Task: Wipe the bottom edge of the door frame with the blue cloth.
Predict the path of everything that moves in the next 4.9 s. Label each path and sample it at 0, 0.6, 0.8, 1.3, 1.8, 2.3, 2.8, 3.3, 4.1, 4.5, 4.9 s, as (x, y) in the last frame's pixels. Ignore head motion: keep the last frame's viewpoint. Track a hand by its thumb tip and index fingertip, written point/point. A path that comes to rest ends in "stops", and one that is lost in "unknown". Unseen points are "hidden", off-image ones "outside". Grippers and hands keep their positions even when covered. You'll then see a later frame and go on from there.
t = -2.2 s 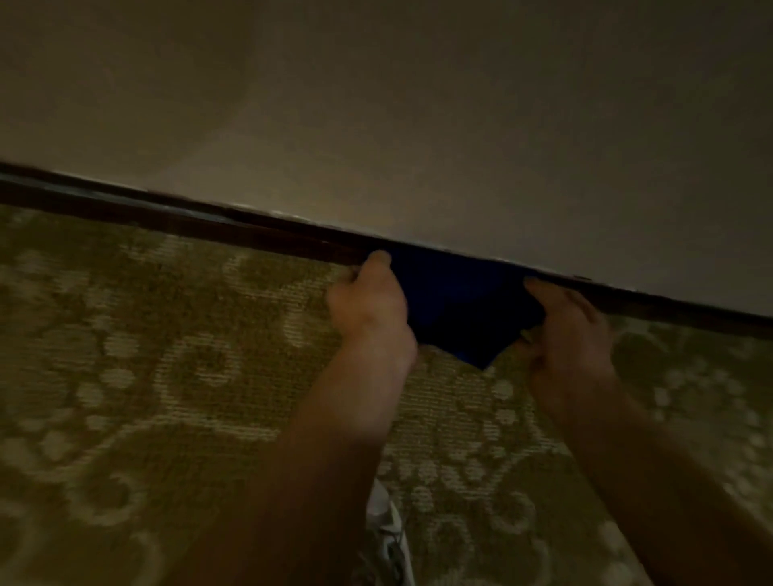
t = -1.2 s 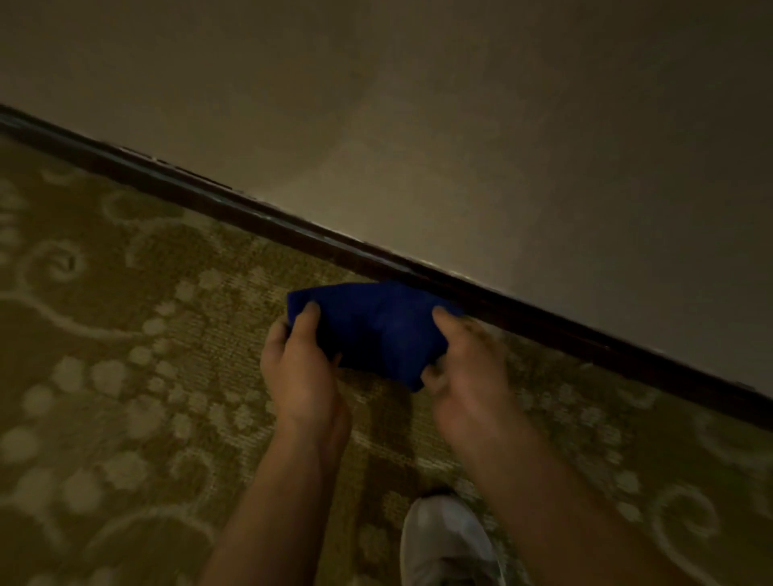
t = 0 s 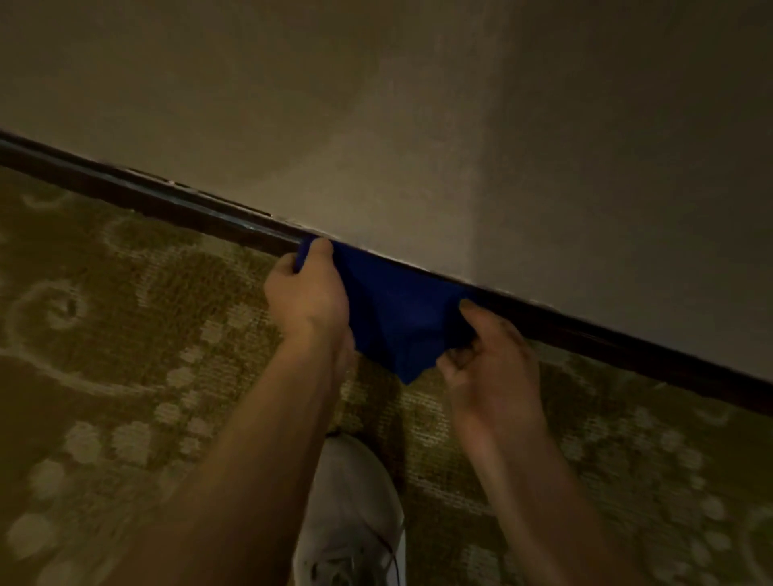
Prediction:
blue cloth: (399, 311) (468, 339) (560, 391) (307, 310) (288, 311) (201, 303) (199, 304) (127, 261) (263, 272) (302, 297) (285, 280)
left hand: (323, 240)/(325, 249) (388, 265)/(397, 277) (498, 309)/(501, 335) (240, 291)/(249, 283) (217, 291)/(220, 294) (122, 241)/(157, 246) (116, 246)/(144, 246) outside/(2, 202) (205, 201)/(222, 216) (237, 216)/(233, 223) (208, 207)/(223, 222)
right hand: (469, 304)/(457, 299) (511, 344)/(503, 347) (605, 404)/(604, 393) (370, 259)/(367, 266) (338, 256)/(342, 262) (267, 301)/(282, 304) (254, 299)/(259, 295) (198, 267)/(232, 259) (303, 265)/(309, 281) (327, 313)/(331, 327) (334, 263)/(355, 273)

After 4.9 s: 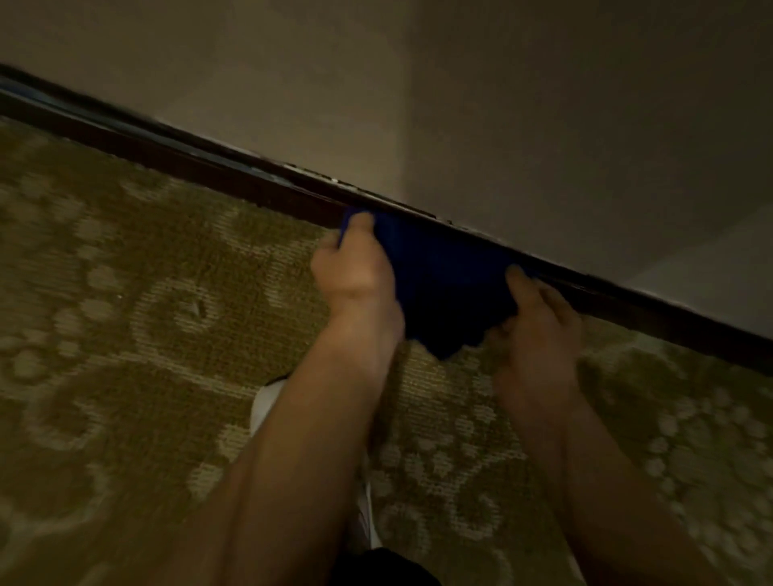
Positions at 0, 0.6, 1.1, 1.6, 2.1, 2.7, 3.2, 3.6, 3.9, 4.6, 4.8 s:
blue cloth: (444, 283) (276, 254) (297, 221) (354, 234) (183, 217) (95, 211) (110, 205) outside (21, 175) (69, 162) (137, 172)
left hand: (372, 208)/(372, 221) (182, 217)/(194, 217) (196, 141)/(205, 150) (241, 170)/(259, 182) (75, 165)/(86, 166) outside/(21, 172) (13, 168)/(24, 158) outside outside outside (21, 103)/(39, 113)
right hand: (504, 268)/(503, 274) (341, 206)/(344, 207) (354, 227)/(355, 219) (391, 238)/(390, 233) (255, 200)/(251, 191) (144, 202)/(176, 182) (151, 206)/(183, 194) outside/(33, 140) (25, 174)/(72, 163) (92, 142)/(153, 149) (143, 156)/(175, 165)

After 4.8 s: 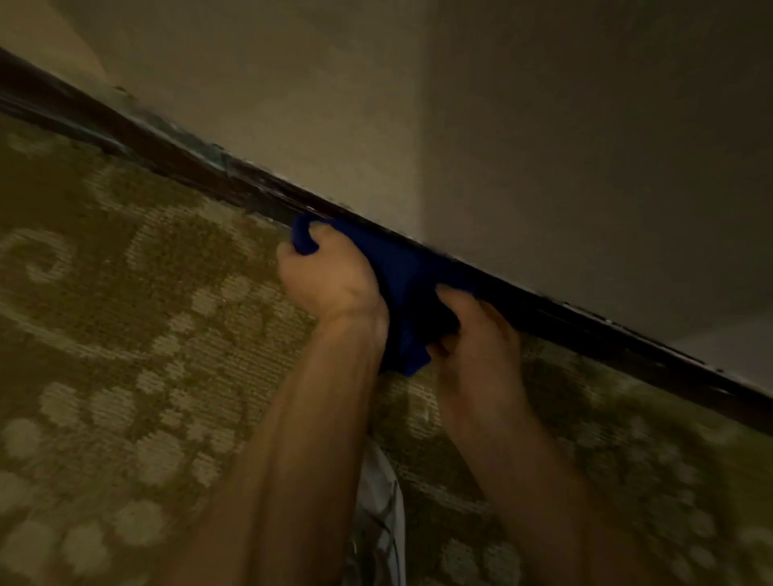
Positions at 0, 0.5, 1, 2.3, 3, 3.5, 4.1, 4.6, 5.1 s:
blue cloth: (405, 290) (332, 260) (419, 300) (535, 358) (336, 265) (275, 246) (293, 248) (201, 241) (116, 205)
left hand: (315, 223)/(317, 226) (255, 183)/(258, 186) (363, 230)/(361, 240) (473, 293)/(474, 302) (268, 201)/(272, 204) (205, 175)/(221, 177) (232, 192)/(247, 193) (93, 176)/(125, 191) (31, 119)/(31, 122)
right hand: (436, 288)/(435, 284) (378, 253)/(380, 245) (459, 291)/(458, 289) (597, 349)/(595, 351) (372, 278)/(371, 271) (315, 269)/(322, 264) (316, 265)/(338, 267) (252, 242)/(301, 233) (164, 191)/(222, 220)

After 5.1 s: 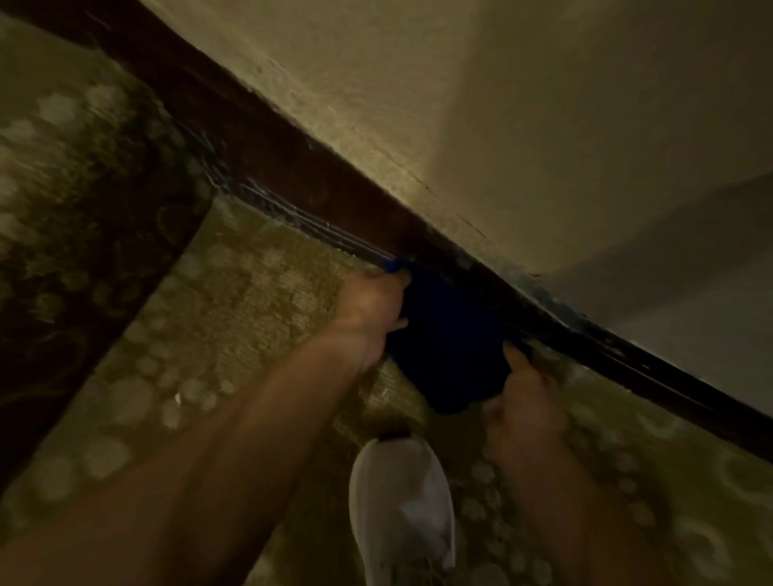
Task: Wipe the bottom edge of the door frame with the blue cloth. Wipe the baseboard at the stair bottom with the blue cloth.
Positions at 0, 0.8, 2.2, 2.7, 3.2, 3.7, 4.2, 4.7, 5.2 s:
blue cloth: (447, 342) (399, 307) (259, 202) (285, 232) (246, 191) (435, 314) (382, 261) (281, 223) (297, 248)
left hand: (408, 274)/(398, 273) (365, 243)/(367, 241) (191, 134)/(202, 132) (227, 163)/(236, 158) (169, 112)/(173, 107) (390, 262)/(387, 262) (322, 172)/(331, 170) (205, 141)/(225, 143) (213, 171)/(237, 177)
right hand: (493, 333)/(498, 344) (436, 295)/(434, 287) (286, 179)/(288, 182) (326, 222)/(334, 221) (273, 192)/(290, 199) (480, 314)/(490, 316) (438, 260)/(432, 251) (325, 219)/(332, 220) (346, 232)/(370, 228)

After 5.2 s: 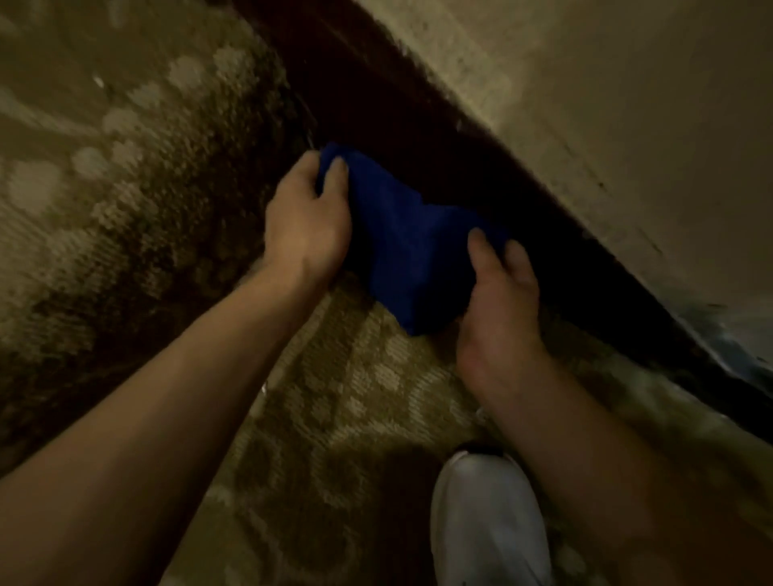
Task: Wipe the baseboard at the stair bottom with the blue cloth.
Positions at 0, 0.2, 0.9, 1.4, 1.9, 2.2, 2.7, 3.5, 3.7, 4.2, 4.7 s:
blue cloth: (408, 242) (406, 294) hidden hidden hidden hidden hidden hidden hidden hidden hidden
left hand: (335, 149)/(355, 156) (315, 208)/(323, 244) unknown
right hand: (470, 229)/(486, 225) (487, 230)/(499, 225) unknown

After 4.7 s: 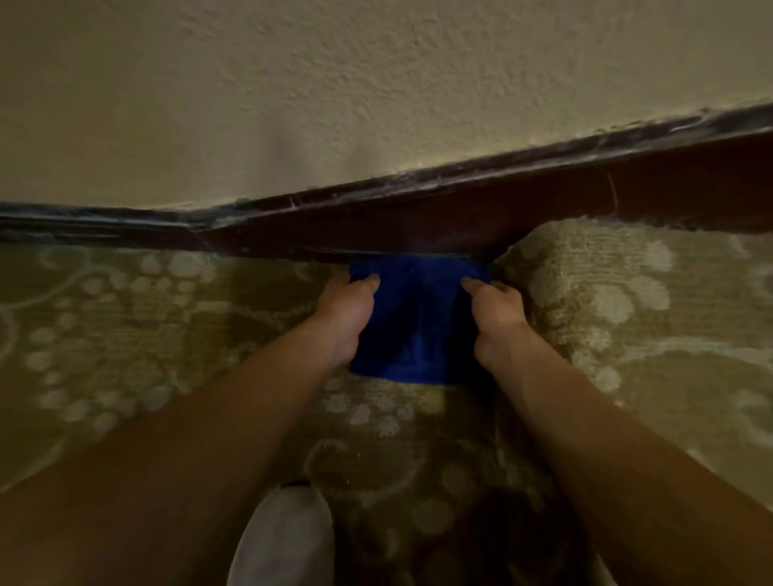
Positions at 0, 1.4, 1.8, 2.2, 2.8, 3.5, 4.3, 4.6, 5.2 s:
blue cloth: (418, 318) (422, 250) (393, 275) (350, 283) (294, 289) (323, 279) (243, 368) (170, 365) (171, 319)
left hand: (377, 271)/(370, 275) (375, 224)/(382, 216) (338, 234)/(344, 234) (298, 264)/(304, 258) (241, 260)/(249, 255) (255, 244)/(266, 246) (142, 275)/(151, 289) (81, 324)/(106, 317) (117, 265)/(129, 268)
right hand: (456, 279)/(468, 279) (491, 208)/(489, 214) (442, 242)/(447, 242) (400, 251)/(398, 258) (332, 260)/(338, 256) (369, 253)/(370, 246) (314, 311)/(311, 302) (231, 325)/(231, 307) (222, 283)/(221, 295)

